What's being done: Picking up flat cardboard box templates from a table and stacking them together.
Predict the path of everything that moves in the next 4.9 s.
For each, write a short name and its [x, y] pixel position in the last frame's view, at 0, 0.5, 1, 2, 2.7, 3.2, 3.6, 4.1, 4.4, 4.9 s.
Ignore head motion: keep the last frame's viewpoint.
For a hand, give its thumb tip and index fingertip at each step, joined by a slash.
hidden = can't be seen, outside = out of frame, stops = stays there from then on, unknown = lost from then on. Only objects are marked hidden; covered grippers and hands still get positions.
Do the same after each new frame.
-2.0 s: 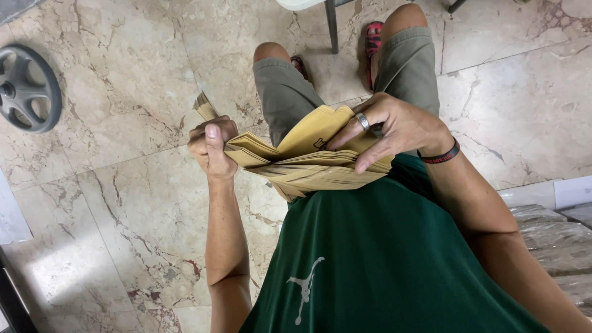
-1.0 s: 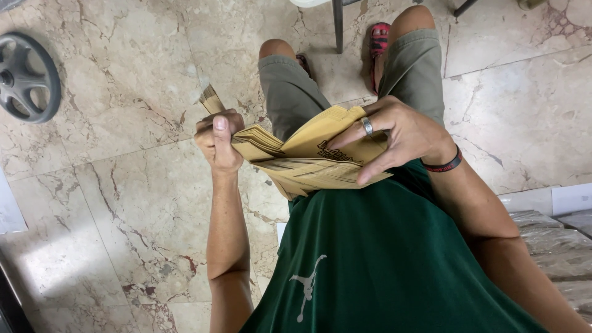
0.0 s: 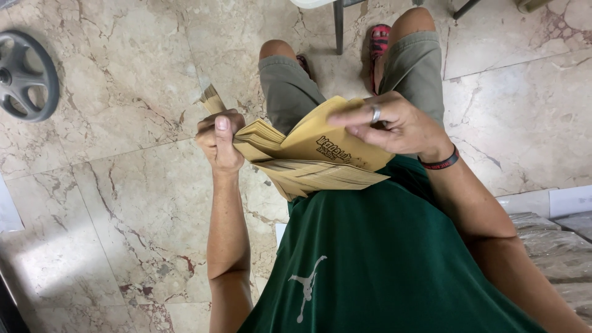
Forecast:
bundle of tan cardboard templates: [302, 155] [303, 152] [305, 139] [301, 146] [301, 144] stops
left hand: [220, 118]/[235, 147] [219, 115]/[237, 145] [223, 104]/[238, 137] [225, 111]/[236, 137] [226, 112]/[239, 139] [227, 110]/[236, 137] [229, 111]/[239, 137] [228, 110]/[239, 135] [228, 110]/[238, 137] [231, 107]/[227, 136]
right hand: [346, 131]/[325, 123] [356, 173]/[333, 138] [357, 156]/[336, 125] [353, 171]/[332, 133] [356, 164]/[335, 131] [346, 129]/[330, 114] [353, 171]/[330, 129] [352, 164]/[332, 129] [347, 146]/[334, 128] [349, 175]/[324, 118]

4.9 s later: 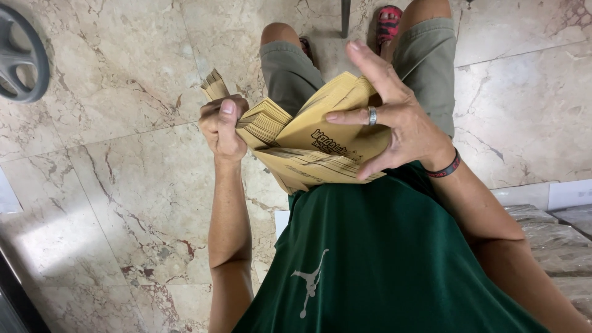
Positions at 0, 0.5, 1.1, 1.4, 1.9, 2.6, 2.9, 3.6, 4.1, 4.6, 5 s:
right hand: [355, 179]/[330, 119] [351, 166]/[333, 121] [349, 152]/[335, 118] [354, 135]/[326, 122] [345, 173]/[326, 123] [346, 168]/[327, 124] [346, 167]/[327, 123] [348, 182]/[319, 124] [341, 169]/[322, 123] [343, 170]/[324, 125] [332, 131]/[337, 105]

